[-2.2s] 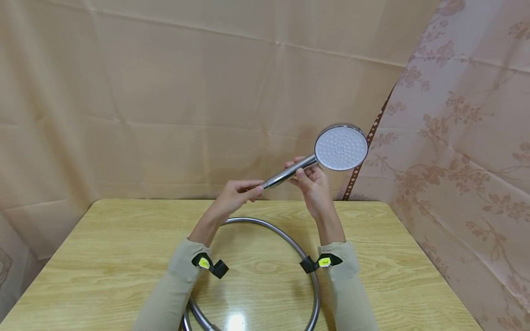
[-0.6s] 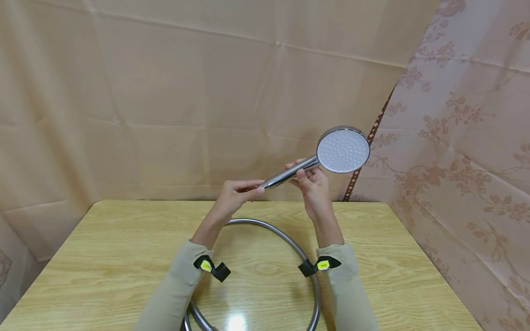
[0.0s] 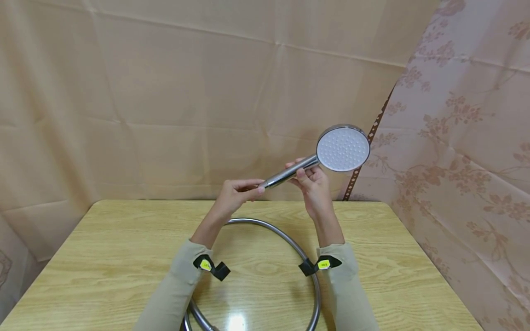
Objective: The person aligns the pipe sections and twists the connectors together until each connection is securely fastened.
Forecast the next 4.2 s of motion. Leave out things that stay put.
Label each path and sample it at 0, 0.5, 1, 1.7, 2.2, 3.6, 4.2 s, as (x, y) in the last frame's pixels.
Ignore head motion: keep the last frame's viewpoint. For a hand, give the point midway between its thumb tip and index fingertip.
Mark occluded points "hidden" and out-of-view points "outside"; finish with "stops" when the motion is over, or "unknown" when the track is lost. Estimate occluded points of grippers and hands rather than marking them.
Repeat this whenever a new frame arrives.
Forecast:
chrome shower head with white face: (329, 154) (328, 153) (328, 153) (329, 154) (329, 154) (316, 157) (320, 159)
left hand: (264, 186) (266, 188) (265, 187) (265, 186) (264, 185) (248, 183) (251, 177)
right hand: (298, 164) (299, 164) (298, 164) (297, 163) (297, 163) (286, 163) (291, 163)

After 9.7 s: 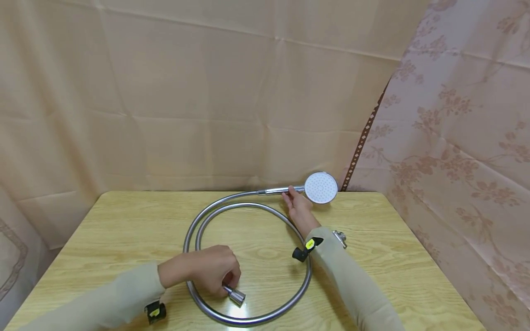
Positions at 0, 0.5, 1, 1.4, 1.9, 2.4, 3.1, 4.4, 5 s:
left hand: (228, 290) (233, 284) (234, 285) (233, 286) (233, 286) (233, 287) (236, 292) (242, 288) (250, 272)
right hand: (290, 187) (289, 191) (288, 196) (290, 197) (288, 197) (286, 201) (288, 204) (326, 227) (333, 236)

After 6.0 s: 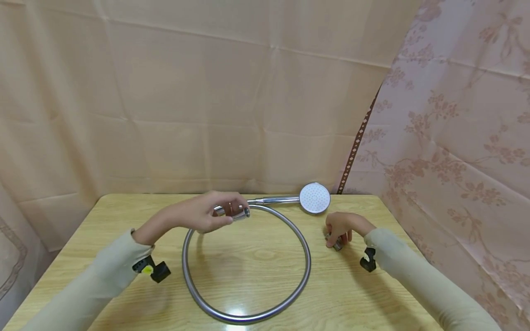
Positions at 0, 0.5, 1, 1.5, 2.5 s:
small metal angle valve: (335, 241) (331, 241) (324, 236) (302, 214) hidden
left hand: (242, 215) (242, 209) (249, 206) (253, 210) unknown
right hand: (332, 240) (330, 241) (321, 236) (299, 213) unknown

